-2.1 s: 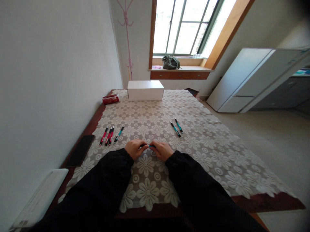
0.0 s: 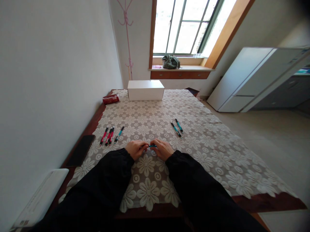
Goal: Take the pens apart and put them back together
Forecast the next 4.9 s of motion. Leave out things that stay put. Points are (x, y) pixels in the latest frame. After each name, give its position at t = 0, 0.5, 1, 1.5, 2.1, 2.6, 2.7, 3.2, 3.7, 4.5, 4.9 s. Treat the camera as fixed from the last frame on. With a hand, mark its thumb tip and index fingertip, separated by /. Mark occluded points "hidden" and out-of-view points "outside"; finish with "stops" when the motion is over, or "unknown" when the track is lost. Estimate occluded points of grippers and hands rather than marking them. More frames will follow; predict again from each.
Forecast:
red and black pen: (145, 150) hidden hidden hidden hidden hidden hidden hidden hidden (138, 144) (139, 144)
left hand: (148, 147)/(149, 147) (148, 147)/(147, 146) (147, 146)/(147, 144) (147, 145)/(146, 147) (147, 144)/(145, 146) (147, 145)/(149, 141) (147, 144)/(147, 139) (146, 143)/(144, 147) (145, 143)/(144, 144) stops

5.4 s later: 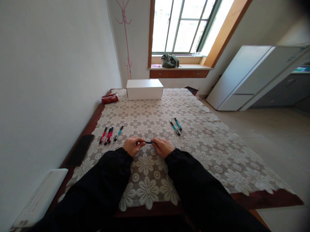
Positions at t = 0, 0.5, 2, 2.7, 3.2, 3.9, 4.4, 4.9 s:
left hand: (145, 143)/(145, 142) (145, 143)/(144, 147) (145, 144)/(145, 143) (146, 144)/(145, 144) (145, 143)/(144, 146) (145, 142)/(142, 149) stops

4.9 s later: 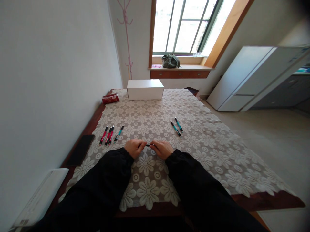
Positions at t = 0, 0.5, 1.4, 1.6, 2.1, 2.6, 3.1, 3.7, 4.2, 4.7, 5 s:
teal and black pen: (149, 145) (149, 145) (150, 143) (150, 143) (150, 142) (150, 143) (149, 144) (149, 144) (149, 139) (152, 136) (153, 136)
left hand: (146, 143)/(142, 150) (147, 144)/(144, 148) (144, 141)/(141, 148) (145, 141)/(141, 147) (145, 141)/(143, 146) (148, 146)/(147, 145) (146, 143)/(144, 148) (147, 144)/(145, 147) (140, 137)/(140, 138) (144, 140)/(142, 139) (145, 142)/(143, 141)
right hand: (150, 147)/(150, 146) (150, 146)/(150, 147) (152, 145)/(152, 145) (152, 145)/(153, 147) (151, 144)/(151, 144) (150, 146)/(150, 145) (150, 146)/(149, 146) (150, 147)/(150, 146) (155, 141)/(153, 138) (161, 134)/(161, 132) (162, 133)/(165, 131)

